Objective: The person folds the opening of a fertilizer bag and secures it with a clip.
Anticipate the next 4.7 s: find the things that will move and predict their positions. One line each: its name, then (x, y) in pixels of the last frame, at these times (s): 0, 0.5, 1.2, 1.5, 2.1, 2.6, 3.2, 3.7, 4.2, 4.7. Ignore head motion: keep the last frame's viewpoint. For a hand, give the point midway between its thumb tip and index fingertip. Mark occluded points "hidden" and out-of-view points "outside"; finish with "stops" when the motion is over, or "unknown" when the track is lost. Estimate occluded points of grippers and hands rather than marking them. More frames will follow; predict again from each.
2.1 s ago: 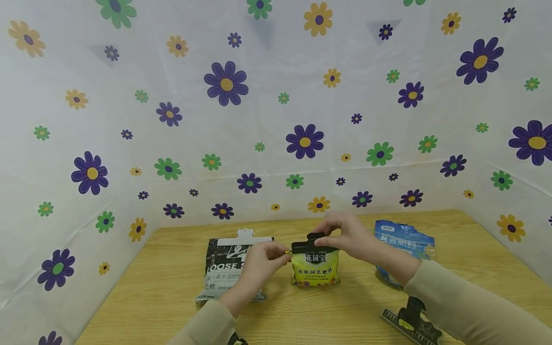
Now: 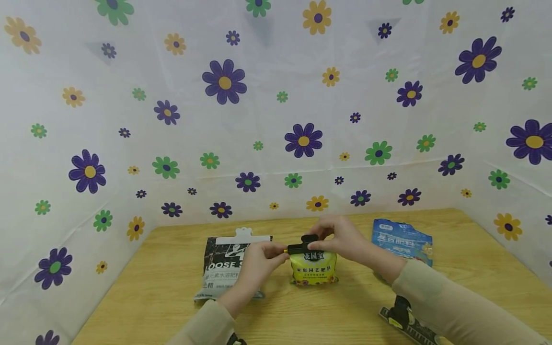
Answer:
right hand: (298, 238) (297, 238) (303, 240) (307, 239) (312, 240) (315, 241) (319, 244) stops

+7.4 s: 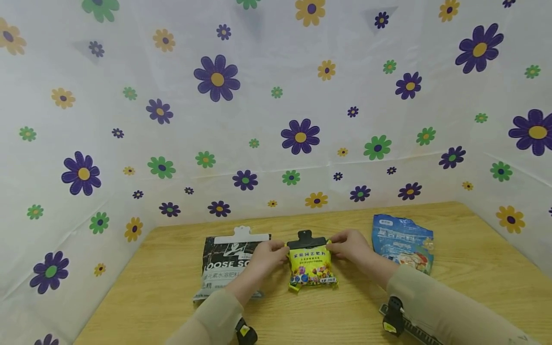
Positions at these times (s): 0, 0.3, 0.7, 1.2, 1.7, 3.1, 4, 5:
left hand: (277, 240) (278, 240) (278, 241) (276, 242) (274, 237) (298, 230) (322, 235) (343, 241)
right hand: (316, 240) (317, 240) (316, 239) (318, 239) (323, 239) (344, 231) (368, 230) (396, 231)

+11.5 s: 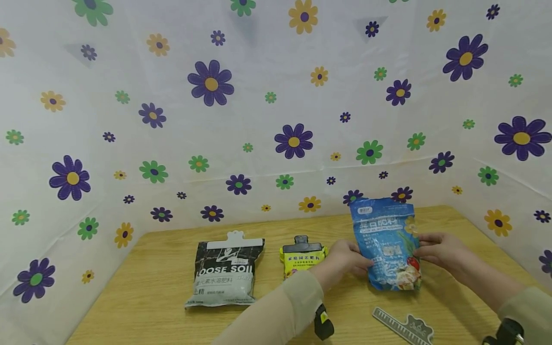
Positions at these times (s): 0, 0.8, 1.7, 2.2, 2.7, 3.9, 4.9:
blue fertilizer bag: (389, 245) (389, 242) (390, 245) (391, 247) (394, 252) (395, 256) (397, 259)
left hand: (356, 256) (354, 252) (353, 252) (351, 248) (353, 244) (358, 238) (356, 243)

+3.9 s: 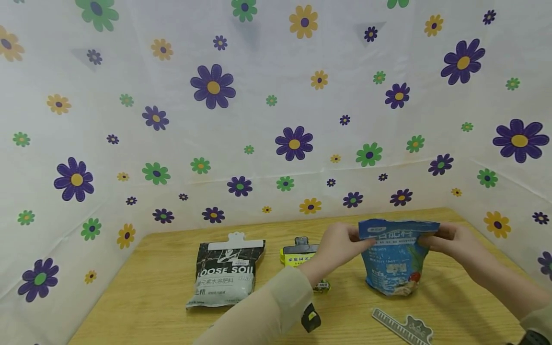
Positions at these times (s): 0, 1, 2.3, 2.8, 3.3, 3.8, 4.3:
left hand: (358, 240) (355, 244) (356, 239) (357, 235) (356, 232) (354, 228) (352, 217)
right hand: (400, 232) (398, 230) (402, 229) (403, 231) (403, 232) (400, 225) (403, 216)

